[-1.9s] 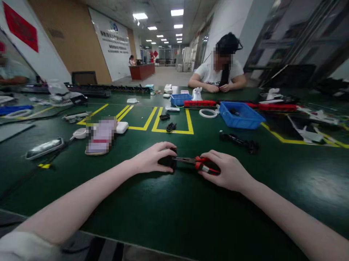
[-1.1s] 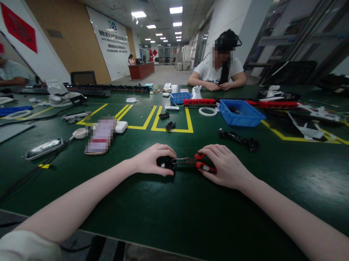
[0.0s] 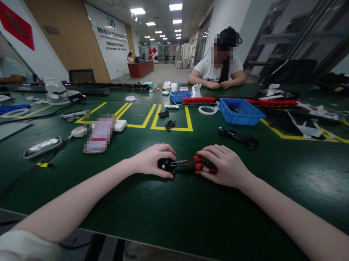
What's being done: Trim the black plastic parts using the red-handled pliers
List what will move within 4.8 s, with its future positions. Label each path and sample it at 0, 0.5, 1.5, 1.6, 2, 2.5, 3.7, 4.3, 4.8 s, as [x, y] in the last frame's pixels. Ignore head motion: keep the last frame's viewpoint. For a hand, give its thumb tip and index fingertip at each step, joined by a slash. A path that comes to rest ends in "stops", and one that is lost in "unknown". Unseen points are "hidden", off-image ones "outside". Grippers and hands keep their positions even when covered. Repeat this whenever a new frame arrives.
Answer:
red-handled needle-nose pliers: [196, 164] [196, 164] [202, 159] [202, 158] [200, 159] [198, 161] [196, 163] stops
small black plastic part: [167, 166] [168, 165] [169, 160] [169, 159] [169, 159] [168, 161] [168, 164] stops
left hand: [172, 178]/[176, 162] [172, 177]/[176, 162] [174, 174]/[180, 157] [174, 173]/[180, 155] [174, 171]/[179, 155] [173, 175]/[178, 158] [173, 177]/[176, 162] stops
right hand: [198, 169]/[197, 154] [197, 168]/[198, 155] [204, 163]/[203, 147] [204, 163]/[204, 147] [203, 163]/[202, 148] [201, 164]/[202, 151] [199, 167]/[199, 155] [197, 171]/[197, 158] [199, 168]/[197, 155]

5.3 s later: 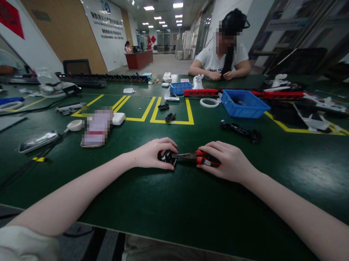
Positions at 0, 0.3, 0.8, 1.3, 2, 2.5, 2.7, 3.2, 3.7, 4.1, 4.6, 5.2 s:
left hand: [173, 169]/[178, 155] [173, 169]/[178, 154] [174, 171]/[178, 155] [172, 169]/[180, 155] [170, 163]/[175, 160] [170, 160]/[172, 155] [171, 159]/[171, 156] [171, 158]/[175, 155] [171, 158]/[173, 156] [171, 156]/[173, 156] [171, 159]/[172, 156] [170, 170]/[172, 156]
right hand: [199, 164]/[198, 151] [200, 164]/[198, 152] [199, 163]/[198, 150] [205, 161]/[202, 146] [206, 160]/[205, 146] [205, 160]/[204, 145] [206, 159]/[205, 144] [203, 159]/[203, 146] [202, 160]/[203, 148] [202, 161]/[202, 148] [202, 160]/[202, 148] [203, 159]/[204, 146]

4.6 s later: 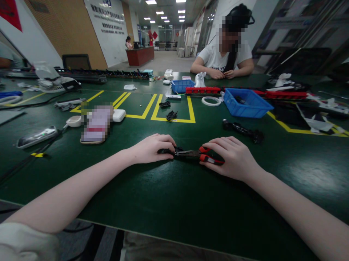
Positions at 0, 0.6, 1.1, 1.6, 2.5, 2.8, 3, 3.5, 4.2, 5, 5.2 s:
small black plastic part: [171, 152] [170, 155] [177, 156] [176, 160] [170, 156] [170, 155] [171, 156] [171, 155] [171, 154] [172, 156] [172, 157]
left hand: [172, 157]/[173, 154] [171, 168]/[173, 155] [172, 154]/[181, 147] [172, 152]/[177, 153] [171, 165]/[180, 146] [170, 161]/[174, 152] [171, 162]/[174, 154] [172, 163]/[175, 154] [173, 163]/[174, 154] [175, 163]/[174, 152] [174, 164]/[171, 153]

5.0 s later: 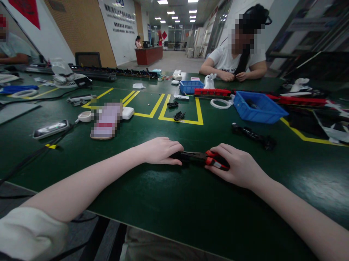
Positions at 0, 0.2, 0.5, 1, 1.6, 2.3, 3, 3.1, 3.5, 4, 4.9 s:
left hand: [181, 164]/[180, 153] [181, 166]/[178, 154] [181, 170]/[176, 156] [181, 165]/[175, 157] [180, 166]/[177, 155] [180, 170]/[175, 158] [181, 169]/[174, 158] [181, 170]/[174, 159] [181, 172]/[174, 161] [182, 171]/[172, 162] [181, 169]/[171, 158]

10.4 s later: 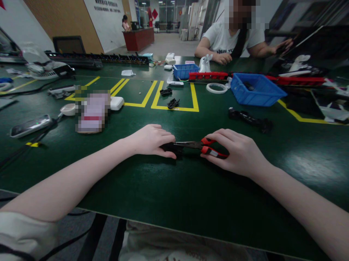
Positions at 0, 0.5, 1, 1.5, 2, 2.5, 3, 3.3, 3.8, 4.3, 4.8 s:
red-handled needle-nose pliers: [202, 146] [205, 145] [206, 142] stops
small black plastic part: [172, 149] [172, 149] [172, 150] [173, 150] [176, 148] [180, 150] [180, 149] [180, 149] [180, 149] [175, 148] [179, 153]
thin metal pin: hidden hidden [188, 156] [188, 156] [189, 155] [189, 143] hidden hidden hidden [199, 162] [187, 151]
left hand: [176, 157]/[170, 145] [175, 158]/[170, 146] [175, 158]/[172, 145] [177, 159]/[175, 145] [177, 155]/[178, 143] [188, 153]/[185, 143] [178, 137]/[176, 137] [178, 139]/[177, 140] [178, 143]/[178, 142] [177, 156]/[181, 138] [186, 164]/[184, 152]
right hand: [205, 153]/[205, 141] [206, 154]/[207, 140] [207, 149]/[208, 135] [193, 157]/[191, 155] [193, 152]/[193, 155] [193, 144]/[193, 148] [191, 163]/[188, 165] [216, 168]/[205, 165] [209, 169]/[209, 172] [208, 163]/[200, 165] [191, 150]/[188, 151]

